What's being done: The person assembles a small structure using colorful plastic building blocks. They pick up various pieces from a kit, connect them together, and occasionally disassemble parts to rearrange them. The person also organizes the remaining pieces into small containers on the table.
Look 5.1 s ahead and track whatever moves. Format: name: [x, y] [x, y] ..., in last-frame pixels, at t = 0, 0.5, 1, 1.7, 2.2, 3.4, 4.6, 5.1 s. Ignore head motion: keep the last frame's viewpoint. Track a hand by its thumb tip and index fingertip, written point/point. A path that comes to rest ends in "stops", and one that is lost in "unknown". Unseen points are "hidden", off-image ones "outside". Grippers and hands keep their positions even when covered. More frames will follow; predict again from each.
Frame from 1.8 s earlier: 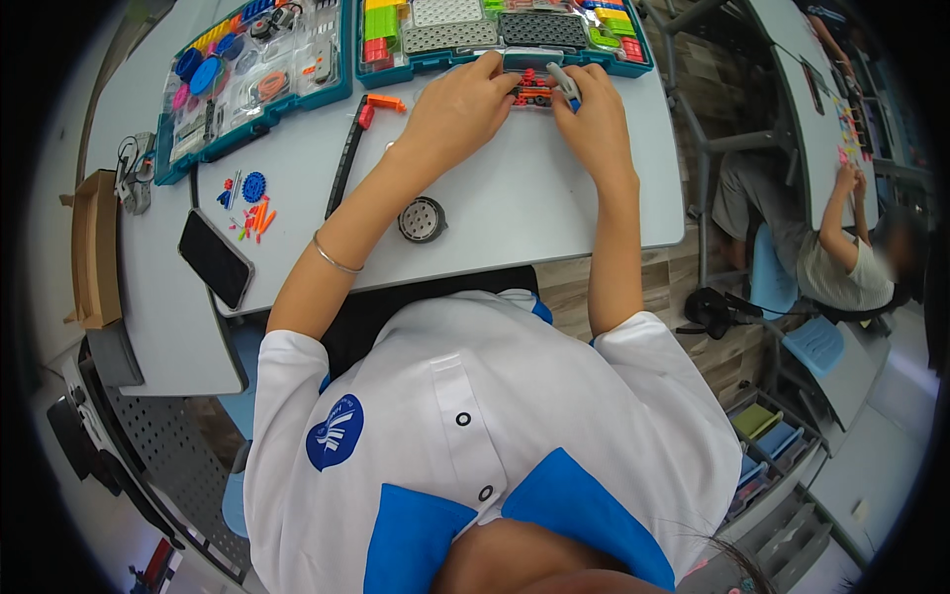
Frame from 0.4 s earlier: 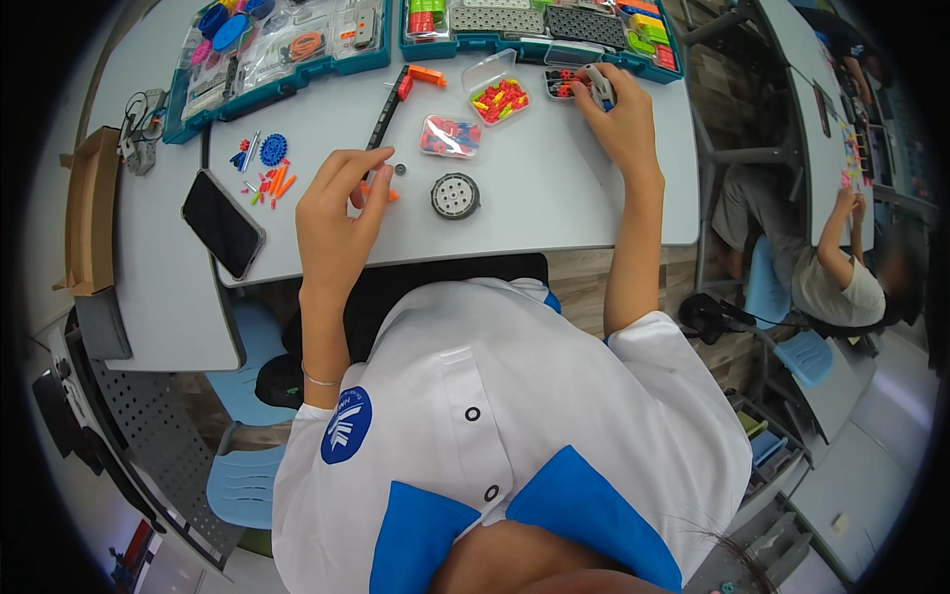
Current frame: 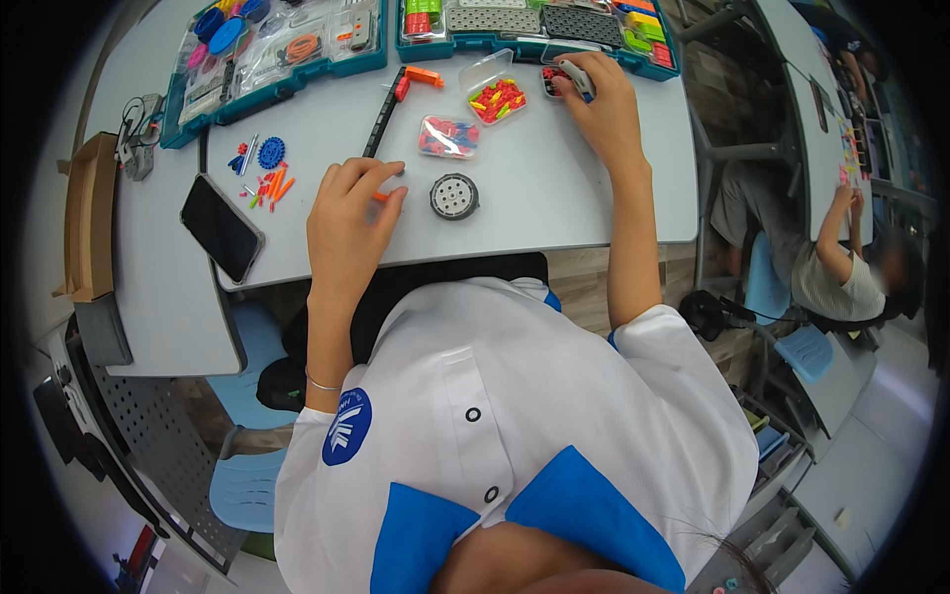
grey pliers with blue handles: [577, 80] [598, 90] [591, 124] [506, 216] [501, 221] [590, 77] [607, 94] [618, 96]
black wheel with grey hub: [453, 196] [453, 196] [453, 196] [453, 196] [453, 196] [409, 199] [216, 13] [185, 24]
left hand: [397, 192]/[398, 166] [394, 194]/[393, 174] [401, 178]/[397, 162] [559, 78]/[564, 70] [465, 185]/[476, 141] [410, 217]/[397, 168] [229, 12]/[212, 6] [201, 14]/[188, 25]
right hand: [563, 78]/[565, 62] [585, 94]/[585, 71] [569, 125]/[563, 101] [485, 226]/[484, 206] [480, 233]/[475, 198] [567, 80]/[575, 68] [590, 80]/[597, 80] [598, 77]/[598, 78]

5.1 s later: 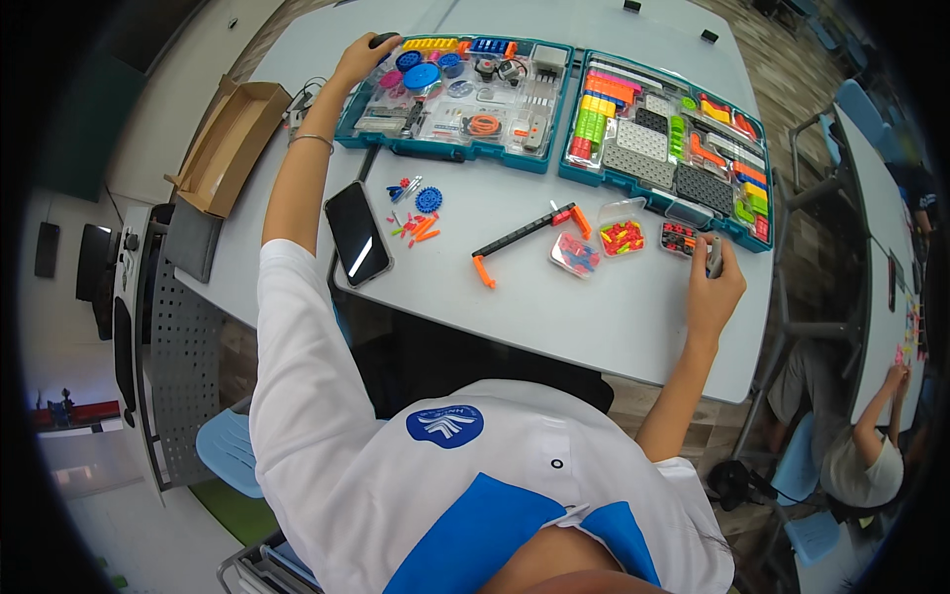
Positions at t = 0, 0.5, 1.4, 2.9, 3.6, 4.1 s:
black wheel with grey hub: [383, 42] [401, 42] [417, 46] [458, 73] stops
left hand: [399, 41]/[384, 43] [409, 43]/[395, 38] [430, 46]/[407, 36] [450, 69]/[452, 59] [453, 61]/[456, 55] [459, 78]/[462, 66]

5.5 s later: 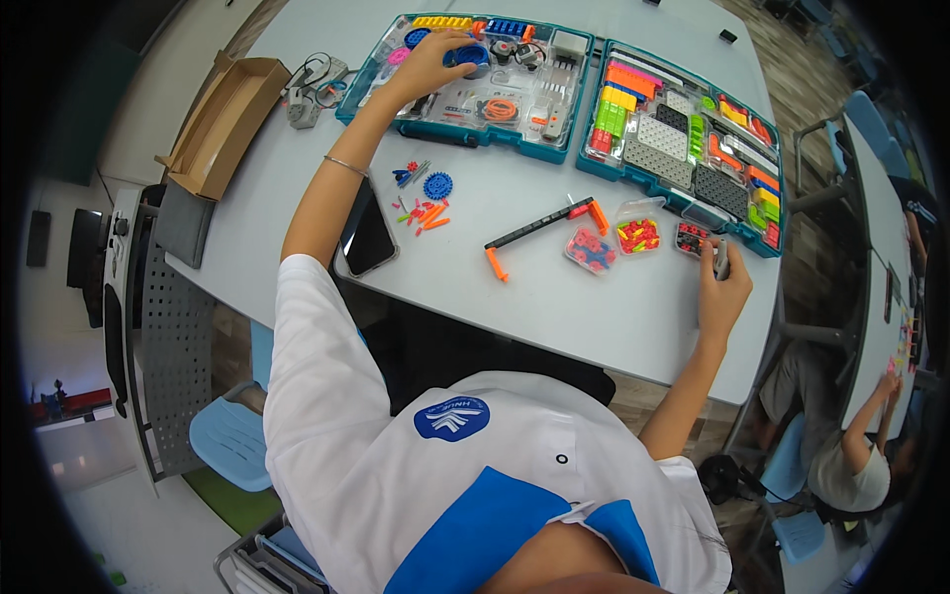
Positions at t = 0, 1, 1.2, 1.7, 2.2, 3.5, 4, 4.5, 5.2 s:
grey pliers with blue handles: [721, 260] [720, 260] [719, 260] [726, 267] [722, 258] [718, 260] [715, 260] [710, 253] [621, 282]
blue toothed gear: [436, 186] [448, 134] [452, 27] [439, 38] [441, 182] stops
dark blue round hub: [469, 58] [474, 58] [474, 58] [474, 58] [474, 58] [419, 31] [462, 41] [471, 55] [472, 59]
left hand: [469, 67]/[474, 40] [449, 141]/[452, 115] [458, 42]/[457, 20] [442, 53]/[441, 31] [433, 187]/[449, 158] [414, 32]/[410, 28] [458, 42]/[451, 37] [467, 63]/[467, 39] [566, 251]/[574, 213]
right hand: [708, 243]/[710, 243] [707, 242]/[710, 244] [708, 244]/[709, 245] [711, 247]/[713, 249] [708, 241]/[710, 243] [705, 243]/[709, 246] [702, 245]/[706, 245] [696, 240]/[701, 238] [602, 281]/[605, 255]

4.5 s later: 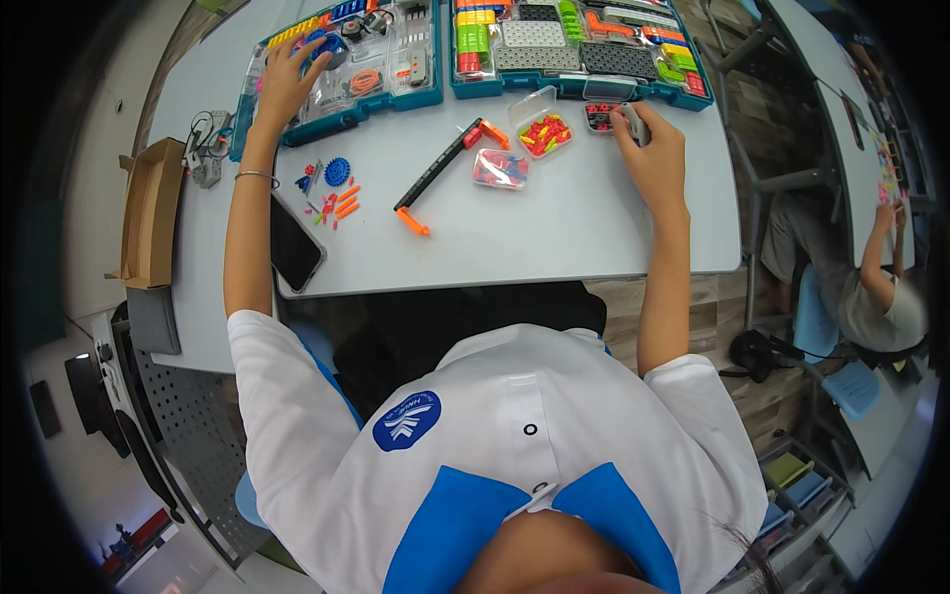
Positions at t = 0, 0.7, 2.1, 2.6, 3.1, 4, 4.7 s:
grey pliers with blue handles: [635, 125] [549, 188] [511, 215] [513, 212] [559, 195] [549, 213] outside
long black perforated plate: [438, 165] hidden [453, 273] [469, 254] [427, 240] [438, 209] [440, 213]
orange angled block: [496, 134] [496, 134] [479, 185] [492, 188] [528, 159] [506, 170] outside
orange angled block: [413, 223] hidden [463, 316] [482, 310] [455, 307] [498, 231] [497, 241]
red block with metal axle: [472, 137] [472, 137] [469, 205] [444, 200] [420, 196] [409, 178] [420, 180]
clear box of pink and blue pins: [500, 169] [494, 173] [447, 124] stops
left hand: [326, 56]/[319, 35] [480, 181]/[469, 140] [436, 173]/[485, 215] [444, 171]/[482, 215] [394, 170]/[430, 214] [427, 179]/[422, 160] [439, 187]/[431, 164]
right hand: [613, 117]/[620, 114] [529, 195]/[520, 168] [464, 190]/[452, 168] [471, 186]/[457, 172] [514, 153]/[496, 143] [510, 173]/[503, 156] outside

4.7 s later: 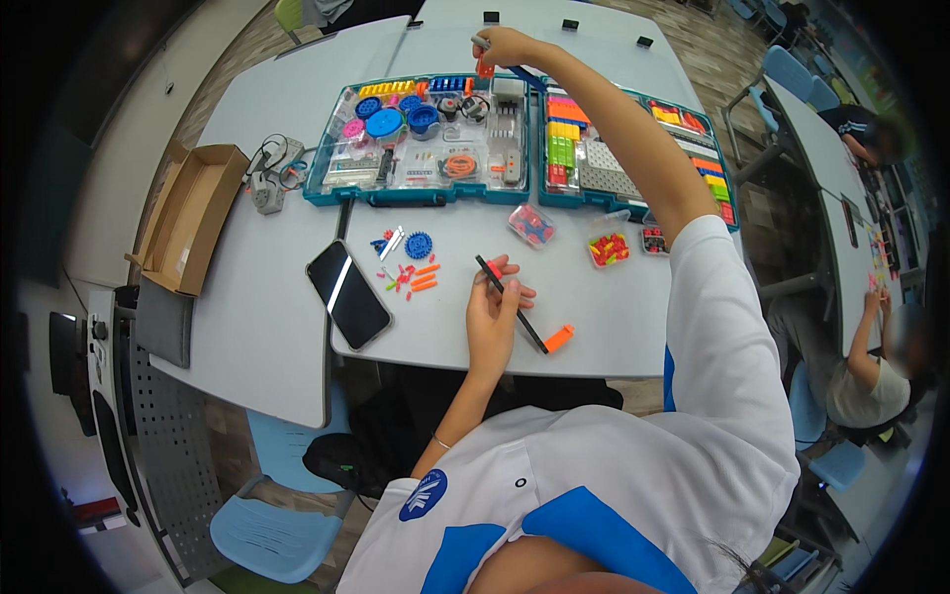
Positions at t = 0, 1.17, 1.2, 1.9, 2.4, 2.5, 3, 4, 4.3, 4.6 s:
grey pliers with blue handles: [508, 62] [487, 74] [485, 74] [489, 71] [488, 67] [490, 68] [487, 66] [620, 300] [592, 323] [584, 327]
long black perforated plate: [511, 304] [518, 315] [518, 315] [515, 310] [516, 312] [517, 311] [517, 313] [472, 305] [491, 266] [508, 246]
orange angled block: [485, 68] [481, 90] [479, 90] [477, 88] [475, 85] [476, 86] [474, 83] hidden hidden hidden
orange angled block: [560, 339] [553, 340] [553, 339] [552, 335] [553, 337] [554, 336] [553, 336] [526, 336] [541, 338] [566, 330]
red block with metal axle: [494, 270] [508, 283] [509, 283] [504, 280] [506, 281] [507, 280] [507, 281] [443, 266] [464, 219] [492, 196]
left hand: [515, 282]/[507, 258] [526, 294]/[524, 276] [526, 295]/[525, 277] [524, 290]/[522, 274] [528, 292]/[523, 274] [527, 291]/[523, 274] [526, 291]/[524, 275] [447, 269]/[470, 262] [502, 268]/[528, 266] [519, 274]/[548, 308]
right hand: [484, 65]/[479, 59] [490, 80]/[484, 77] [490, 81]/[485, 77] [492, 80]/[485, 76] [484, 80]/[484, 74] [484, 82]/[485, 78] [479, 78]/[481, 74] [516, 296]/[523, 275] [539, 322]/[557, 313] [539, 321]/[555, 315]

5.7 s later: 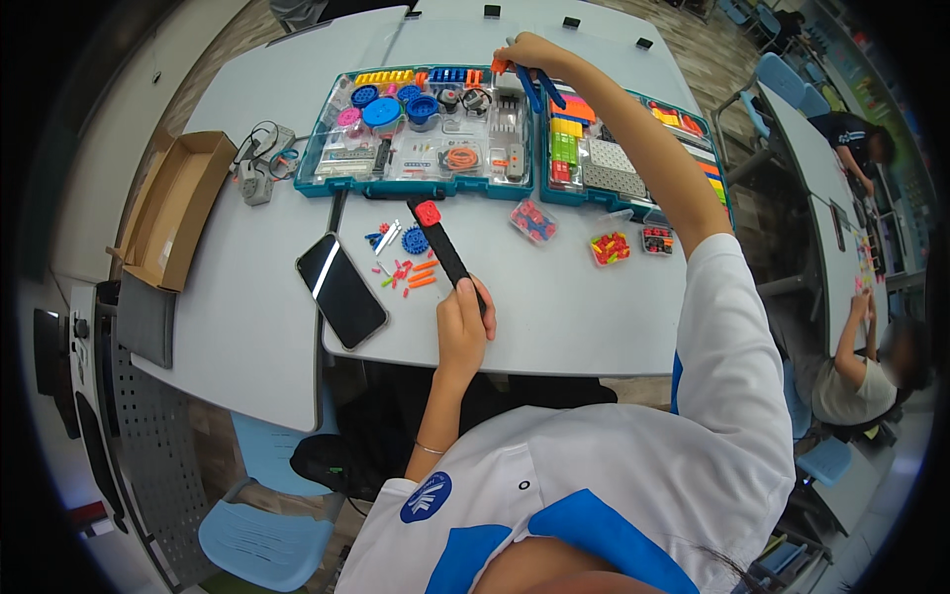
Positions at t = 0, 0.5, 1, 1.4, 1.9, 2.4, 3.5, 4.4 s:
grey pliers with blue handles: [533, 80] [516, 74] [544, 65] [569, 230] [598, 291] [620, 292] [597, 326] [587, 313]
long black perforated plate: [448, 257] [451, 248] [463, 244] [502, 255] [548, 285] [510, 281] [492, 297] [492, 297]
orange angled block: [500, 64] [473, 79] [487, 85] [487, 85] [487, 85] [487, 85] hidden hidden
red block with metal axle: [427, 214] [445, 214] [463, 207] [516, 202] [557, 248] [576, 250] [553, 284] [524, 285]
left hand: [460, 279]/[487, 306] [472, 282]/[496, 311] [478, 282]/[497, 315] [512, 286]/[505, 310] [539, 278]/[542, 298] [494, 272]/[504, 304] [546, 300]/[545, 267] [534, 305]/[523, 273]
right hand: [487, 60]/[502, 67] [472, 80]/[495, 81] [494, 55]/[512, 57] [502, 232]/[514, 218] [548, 273]/[552, 270] [581, 258]/[566, 259] [563, 294]/[542, 294] [569, 317]/[578, 289]

